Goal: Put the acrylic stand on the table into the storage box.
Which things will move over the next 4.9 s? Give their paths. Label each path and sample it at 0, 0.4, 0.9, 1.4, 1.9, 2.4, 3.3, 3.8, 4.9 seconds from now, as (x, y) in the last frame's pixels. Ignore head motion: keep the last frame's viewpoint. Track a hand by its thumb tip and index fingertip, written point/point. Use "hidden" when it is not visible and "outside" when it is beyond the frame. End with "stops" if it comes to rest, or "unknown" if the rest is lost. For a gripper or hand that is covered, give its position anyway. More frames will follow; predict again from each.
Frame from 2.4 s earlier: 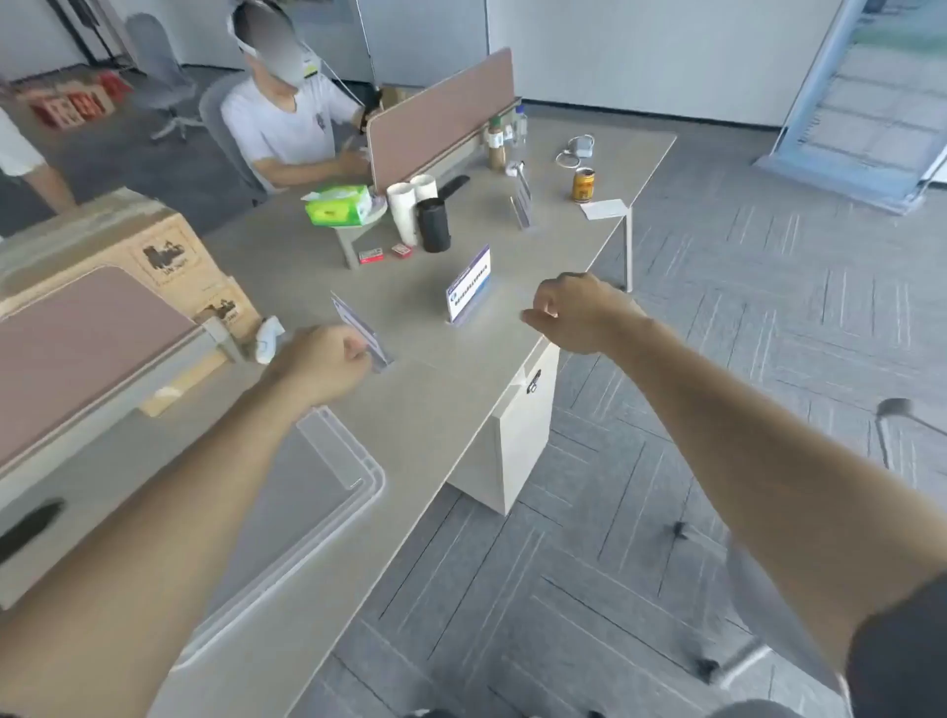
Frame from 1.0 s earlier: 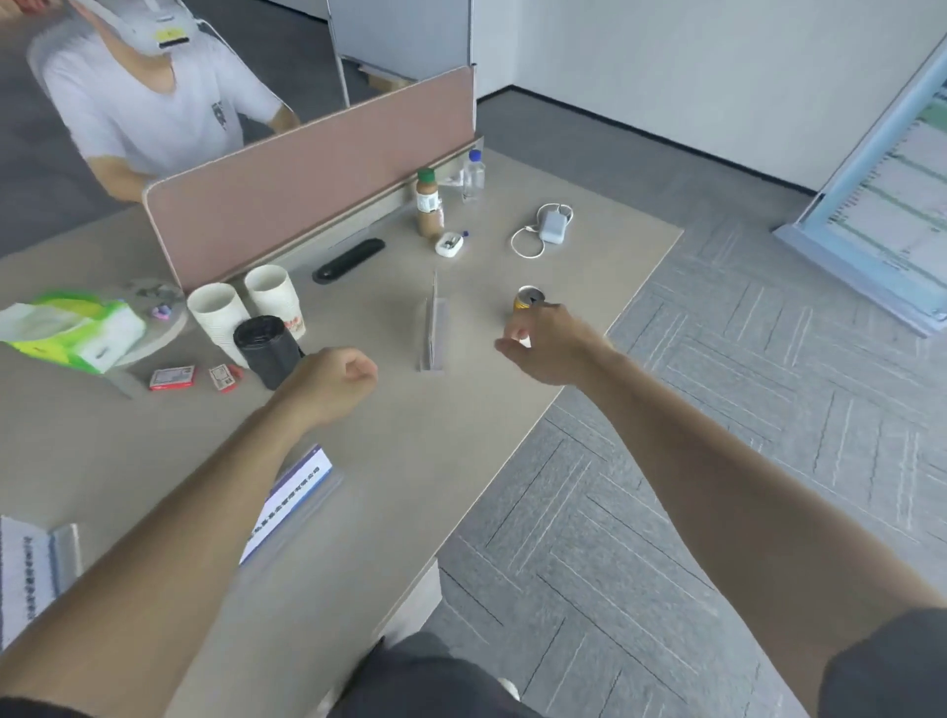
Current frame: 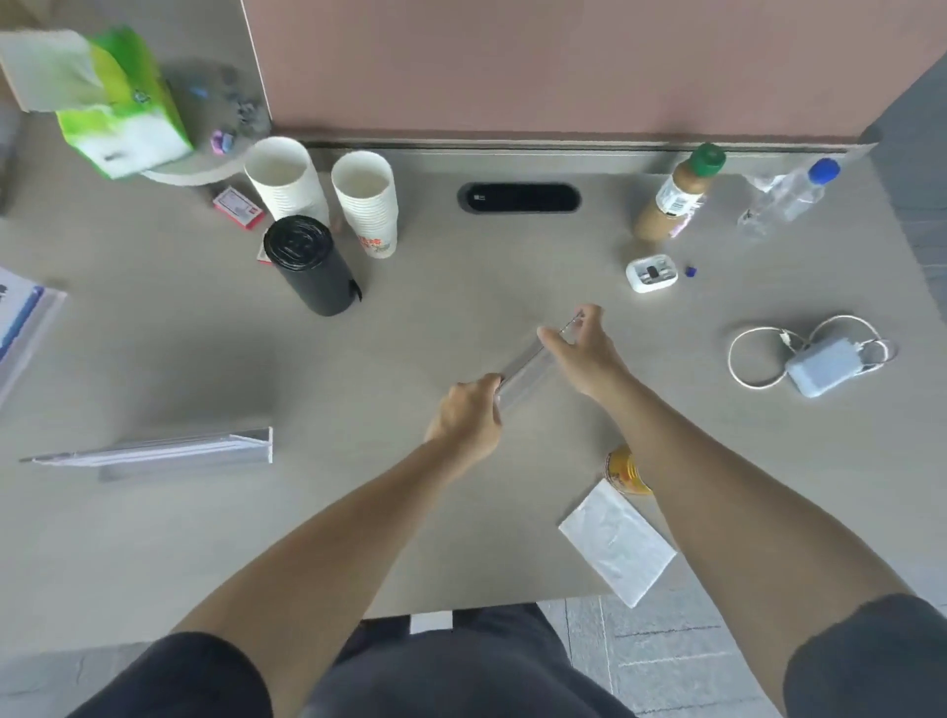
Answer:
acrylic name stand: (533, 367) (482, 309) (161, 450) outside outside outside outside outside outside
left hand: (489, 397)/(501, 387) (432, 352)/(449, 344) (82, 522)/(72, 563) outside outside outside unknown
right hand: (542, 330)/(572, 321) (482, 256)/(520, 237) (92, 347)/(172, 267) outside outside unknown

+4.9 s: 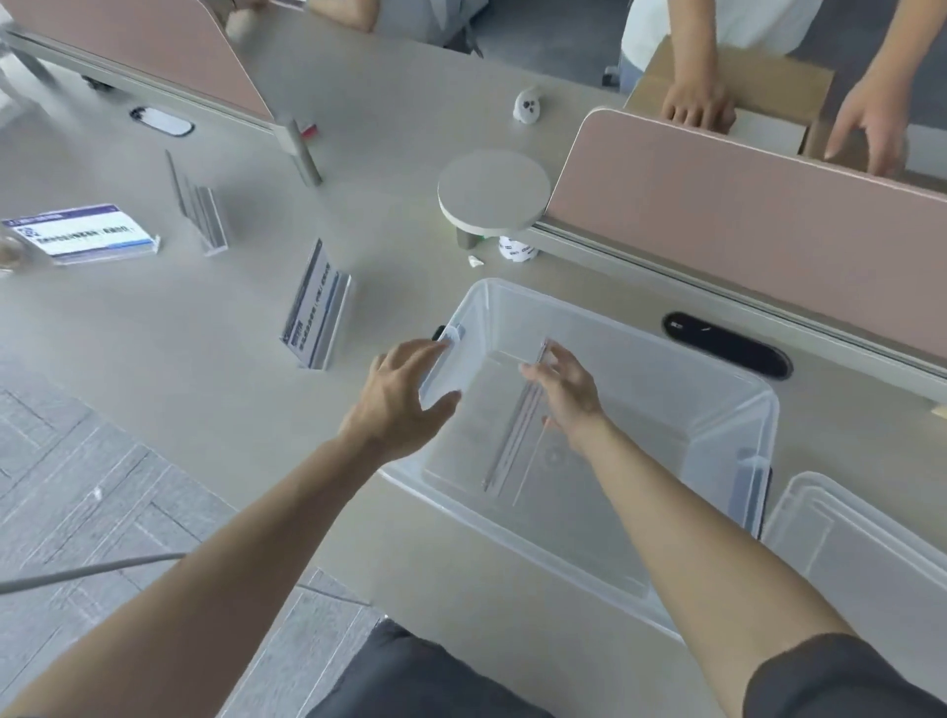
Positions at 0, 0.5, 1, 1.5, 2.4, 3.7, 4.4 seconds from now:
acrylic name stand: (518, 426) (484, 421) (475, 416) (451, 398) (447, 392) hidden hidden
left hand: (458, 394)/(448, 338) (450, 398)/(450, 349) (436, 389)/(438, 336) (435, 397)/(451, 354) (448, 390)/(453, 356) outside outside
right hand: (522, 363)/(530, 343) (502, 397)/(537, 355) (472, 448)/(510, 371) (444, 426)/(482, 355) (444, 413)/(477, 350) outside outside

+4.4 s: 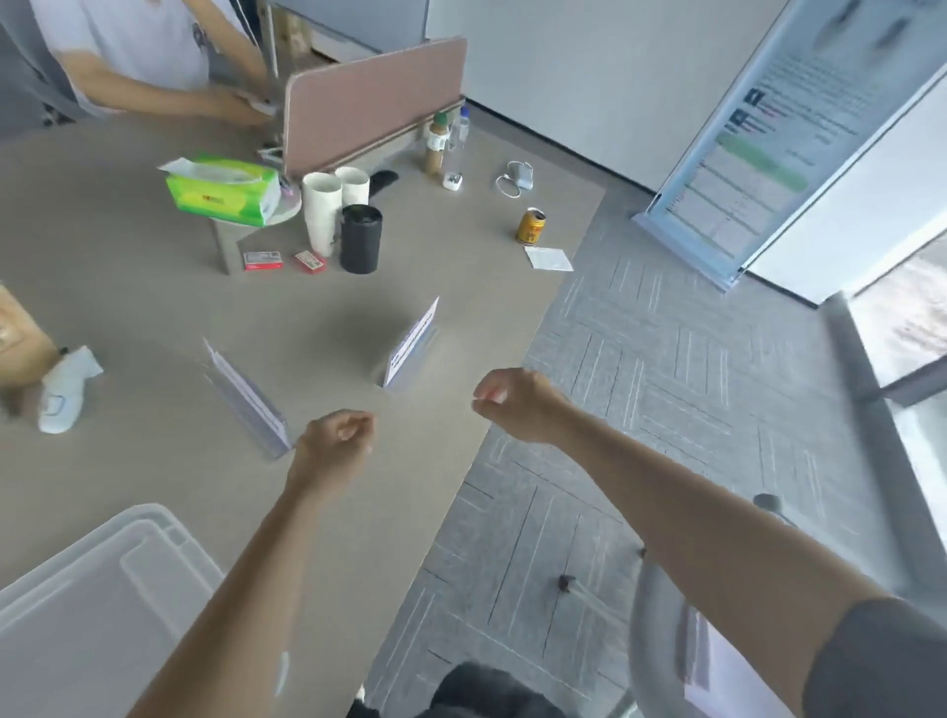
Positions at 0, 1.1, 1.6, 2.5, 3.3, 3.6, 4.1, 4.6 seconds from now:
acrylic name stand: (410, 343) (402, 338) (293, 438) hidden hidden hidden hidden hidden
left hand: (375, 423)/(382, 424) (377, 354)/(374, 353) (255, 510)/(255, 501) unknown
right hand: (478, 398)/(478, 396) (419, 304)/(418, 300) (316, 366)/(315, 355) unknown

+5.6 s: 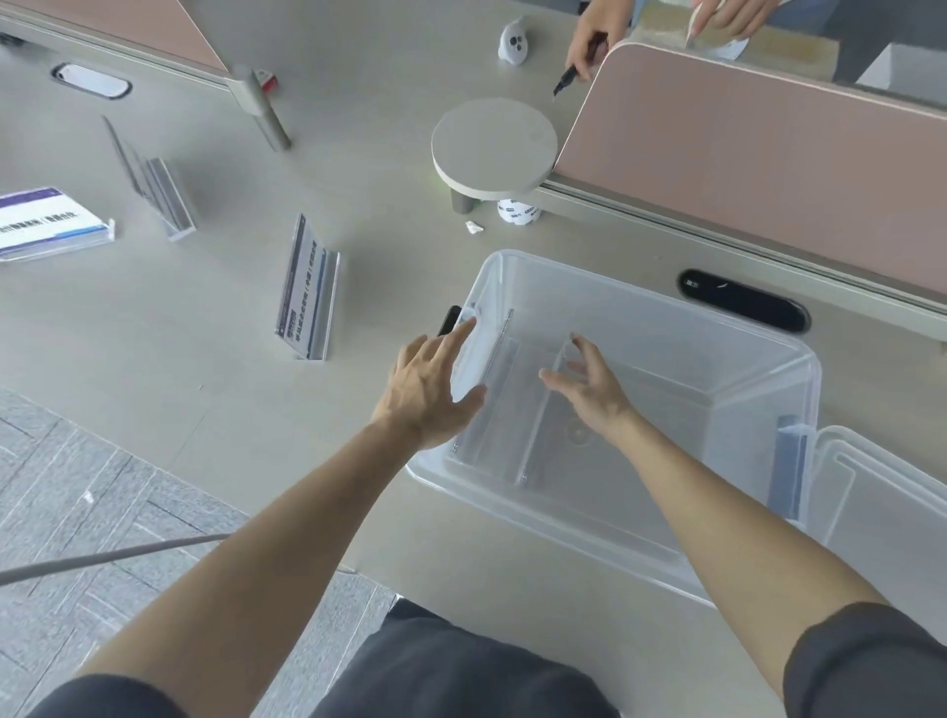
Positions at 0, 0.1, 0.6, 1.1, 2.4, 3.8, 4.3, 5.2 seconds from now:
acrylic name stand: (543, 410) (545, 411) (542, 408) (521, 400) (517, 388) stops
left hand: (479, 385)/(465, 318) (475, 386)/(467, 318) (473, 386)/(469, 317) (466, 385)/(467, 315) (484, 387)/(492, 380) outside outside outside
right hand: (536, 373)/(567, 334) (537, 386)/(581, 332) (511, 457)/(559, 349) (488, 448)/(537, 338) (596, 420)/(620, 415) outside outside outside

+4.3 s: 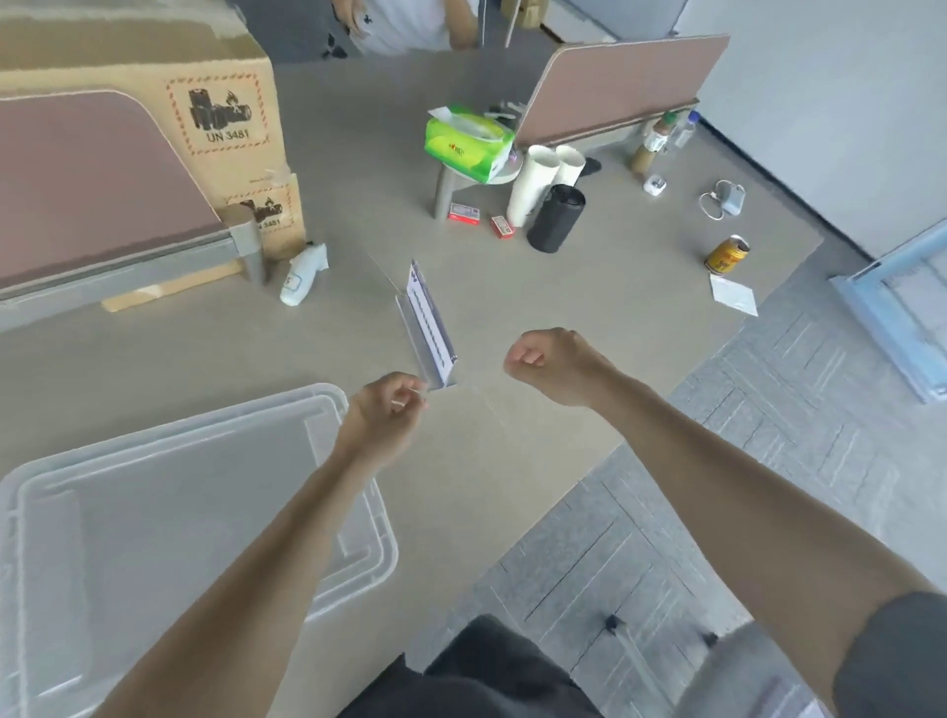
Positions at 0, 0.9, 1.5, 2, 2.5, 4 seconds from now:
acrylic name stand: (428, 326) (436, 319) (406, 321) (303, 461) outside hidden
left hand: (418, 396)/(431, 393) (461, 359)/(426, 341) (424, 371)/(406, 353) (349, 521)/(351, 533) outside unknown
right hand: (507, 362)/(508, 367) (416, 286)/(409, 272) (389, 282)/(379, 282) (236, 425)/(200, 375) outside unknown

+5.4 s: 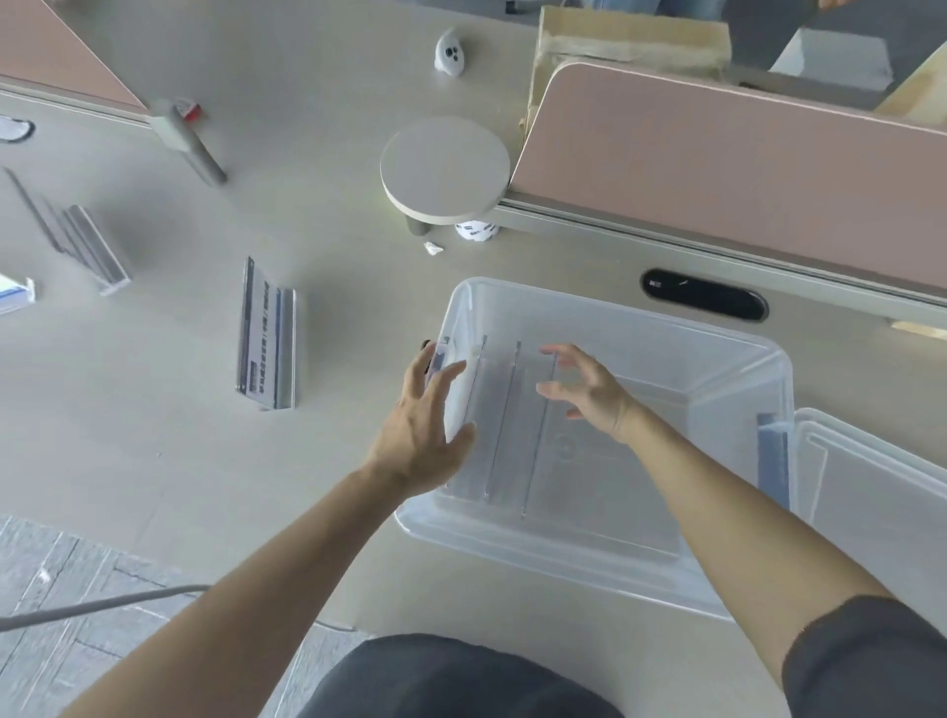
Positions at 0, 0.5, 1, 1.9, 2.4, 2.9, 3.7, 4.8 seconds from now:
acrylic name stand: (542, 434) (550, 436) (545, 438) (537, 431) (536, 433) (539, 435) (483, 457) (483, 457)
acrylic name stand: (268, 336) (268, 336) (268, 336) (268, 336) (268, 336) (268, 336) (264, 335) (368, 235)
left hand: (468, 420)/(462, 361) (459, 417)/(452, 354) (455, 415)/(453, 355) (453, 417)/(452, 357) (452, 416)/(451, 356) (454, 416)/(451, 355) (251, 398)/(226, 359) (265, 246)/(287, 211)
right hand: (538, 383)/(534, 351) (533, 483)/(560, 369) (523, 516)/(556, 378) (510, 507)/(545, 374) (509, 510)/(544, 378) (514, 491)/(544, 376) (288, 309)/(279, 281) (355, 210)/(361, 204)

